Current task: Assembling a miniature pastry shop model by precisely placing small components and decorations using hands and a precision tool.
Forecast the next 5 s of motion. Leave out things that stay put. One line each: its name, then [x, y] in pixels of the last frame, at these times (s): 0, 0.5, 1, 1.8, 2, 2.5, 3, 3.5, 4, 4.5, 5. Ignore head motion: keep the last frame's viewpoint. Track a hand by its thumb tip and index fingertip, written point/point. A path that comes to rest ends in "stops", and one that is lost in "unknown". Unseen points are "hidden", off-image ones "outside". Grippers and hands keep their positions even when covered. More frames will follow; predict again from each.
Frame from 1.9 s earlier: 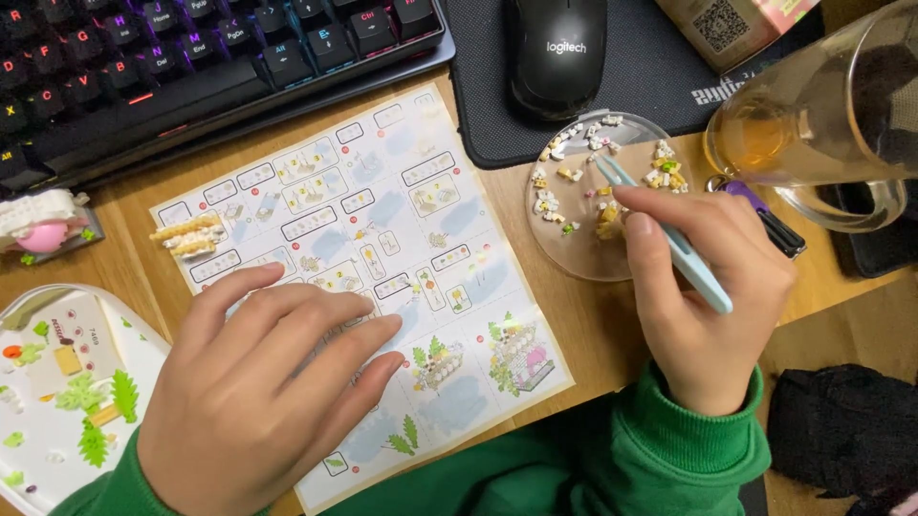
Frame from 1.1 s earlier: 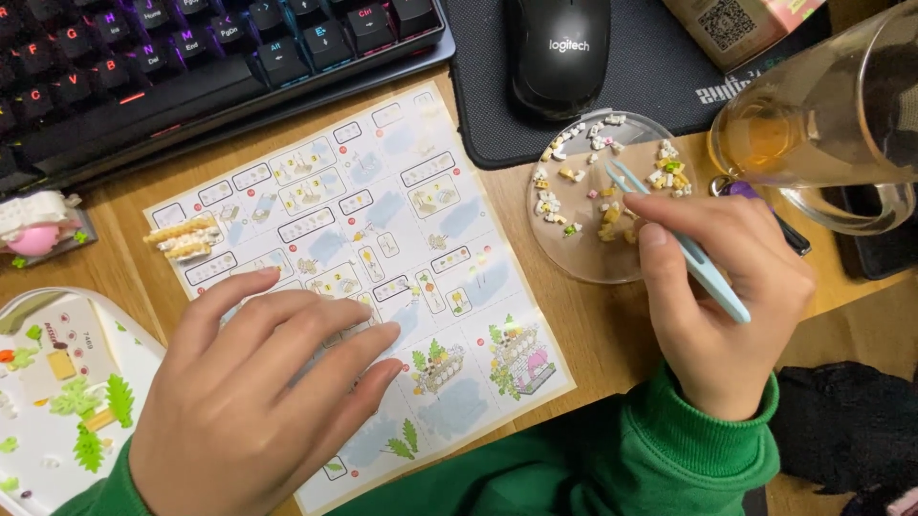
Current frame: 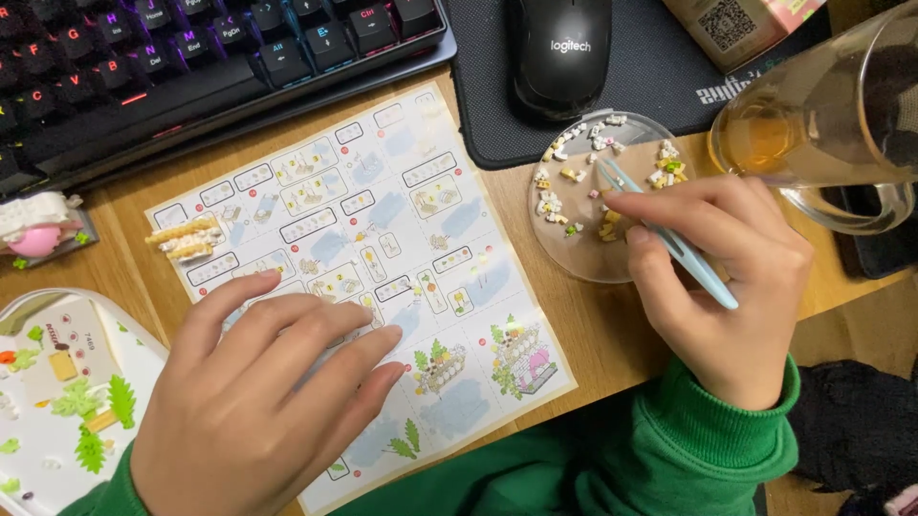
light blue tweezers: [668, 236] [675, 240] [675, 235] [524, 369] [615, 317] [645, 256] [639, 257] [639, 259] [641, 258] [613, 160] [598, 152]
left hand: [400, 359]/[384, 342] [399, 359]/[383, 342] [397, 359]/[382, 342] [410, 359]/[402, 313] [404, 358]/[396, 322] [403, 356]/[393, 332] [401, 358]/[392, 335] [400, 357]/[392, 337] [399, 360]/[392, 339] [403, 360]/[394, 341] [401, 363]/[391, 348]
right hand: [646, 225]/[614, 201] [645, 222]/[618, 206] [649, 211]/[629, 198] [501, 362]/[464, 347] [586, 312]/[560, 283] [620, 237]/[600, 223] [619, 248]/[590, 228] [616, 255]/[579, 231] [619, 252]/[583, 226] [583, 194]/[568, 193] [560, 199]/[561, 195]

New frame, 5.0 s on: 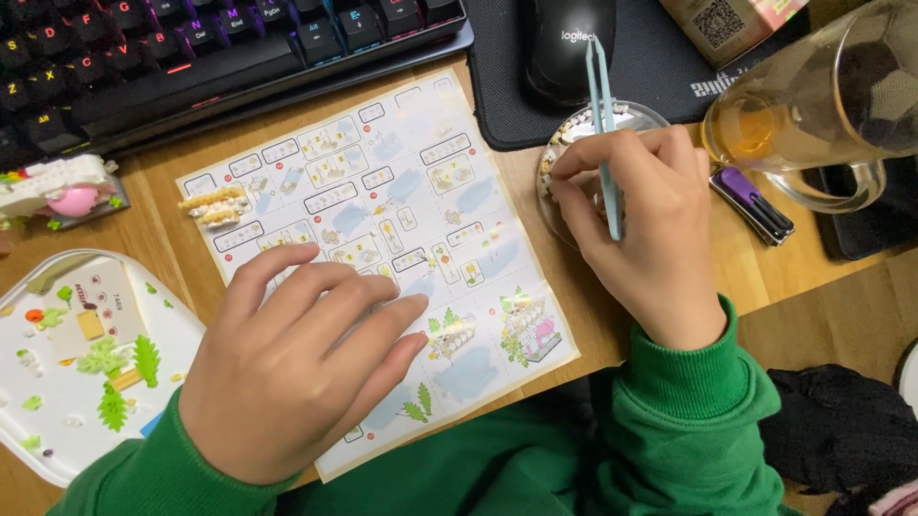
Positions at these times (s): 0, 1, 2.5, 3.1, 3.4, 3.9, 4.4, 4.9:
light blue tweezers: [604, 136] [474, 165] [618, 170] [589, 177] [789, 150] [720, 137] [678, 116] [706, 123]
left hand: [421, 325]/[412, 310] [404, 309]/[397, 291] [407, 310]/[396, 297] [404, 311]/[392, 297] [406, 311]/[397, 296] [408, 314]/[400, 295] stops
right hand: [567, 181]/[569, 175] [432, 249]/[429, 213] [571, 209]/[581, 198] [518, 228]/[551, 218] [681, 171]/[729, 174] [676, 181]/[674, 154] [660, 164]/[647, 123] [680, 162]/[665, 144]

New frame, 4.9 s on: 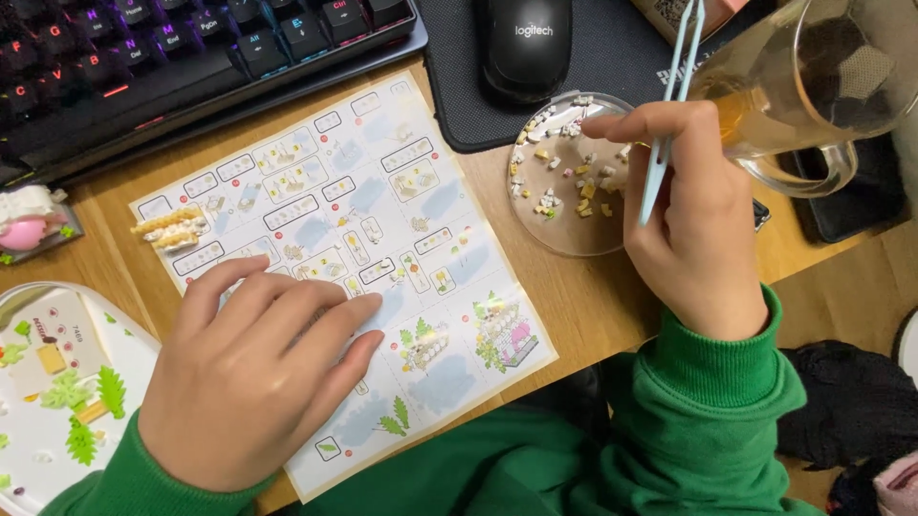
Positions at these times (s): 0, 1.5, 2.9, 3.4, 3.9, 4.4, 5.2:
light blue tweezers: [670, 109] [728, 251] [717, 243] [509, 315] [508, 317] [512, 305] [512, 302]
left hand: [377, 329]/[368, 308] [378, 328]/[370, 304] [376, 327]/[364, 308] [360, 301]/[348, 287] [365, 316]/[347, 295] [331, 410]/[271, 346] [315, 359]/[246, 321]
right hand: [647, 150]/[629, 133] [708, 236]/[703, 222] [700, 224]/[694, 213] [493, 314]/[480, 294] [488, 319]/[481, 299] [492, 304]/[488, 274] [493, 297]/[489, 268]

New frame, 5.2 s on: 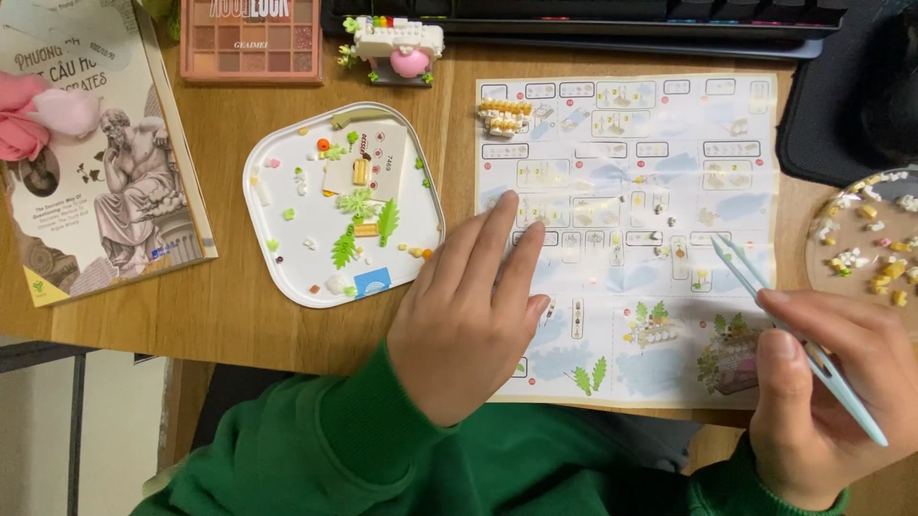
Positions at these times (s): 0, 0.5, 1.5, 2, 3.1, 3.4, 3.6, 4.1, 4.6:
light blue tweezers: [798, 340] [865, 368] outside outside outside outside outside outside outside
left hand: [542, 291]/[536, 228] [550, 289]/[548, 225] [690, 298]/[690, 270] [667, 277]/[663, 259] [668, 281]/[659, 266] [659, 278]/[653, 265] [658, 279]/[653, 263] [667, 282]/[662, 268] [671, 286]/[661, 268]
right hand: [786, 326]/[777, 297] [855, 359]/[837, 331] outside outside outside outside outside outside outside

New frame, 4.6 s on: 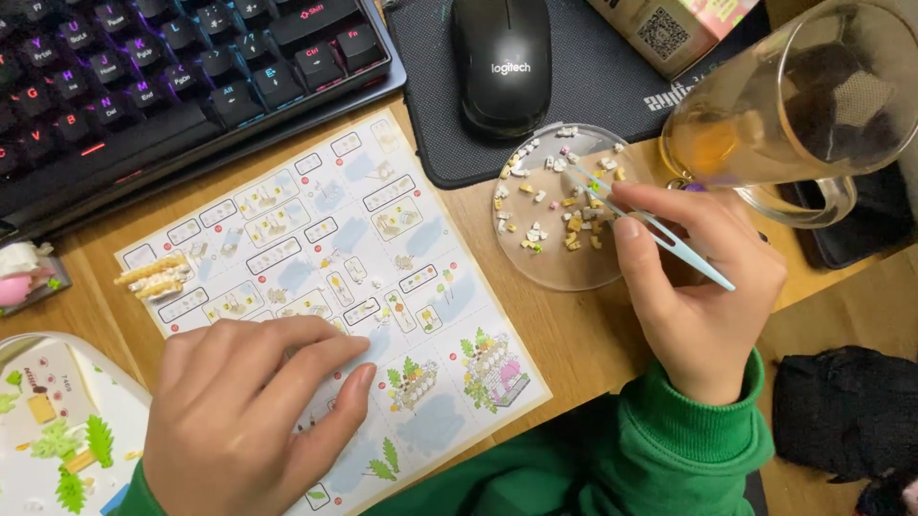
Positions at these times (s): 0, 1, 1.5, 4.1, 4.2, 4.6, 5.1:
light blue tweezers: [650, 226] [656, 221] [653, 216] hidden hidden [421, 264] [420, 270]
left hand: [370, 360]/[353, 348] [371, 362]/[350, 350] [372, 362]/[351, 353] outside/[17, 498] [38, 503]/outside [7, 446]/outside outside

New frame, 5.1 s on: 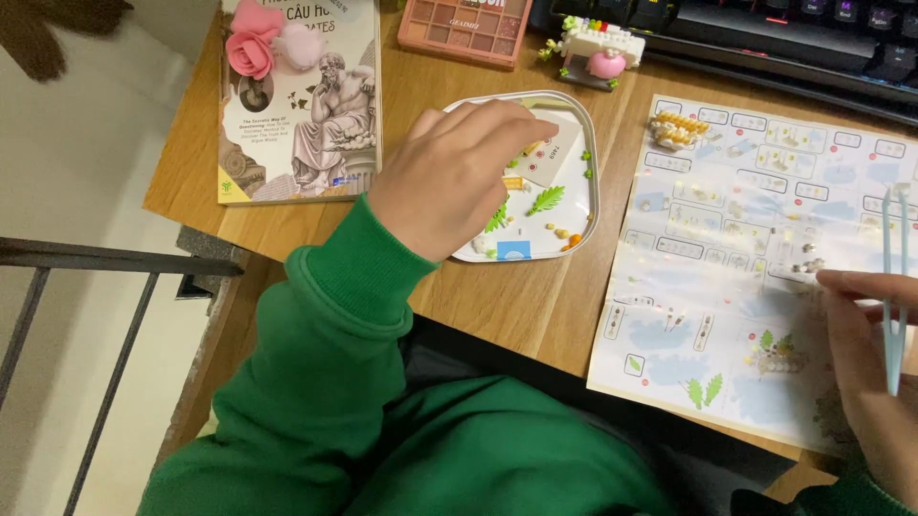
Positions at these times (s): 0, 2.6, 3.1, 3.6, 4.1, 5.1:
light blue tweezers: [895, 287] hidden outside outside outside outside
small beige sticker sheet: [551, 149] [495, 138] [480, 155] stops
left hand: [484, 169]/[545, 133] [485, 172]/[503, 153] [489, 222]/[476, 208] [484, 222]/[480, 210] [481, 213]/[485, 198] [814, 464]/[837, 421]

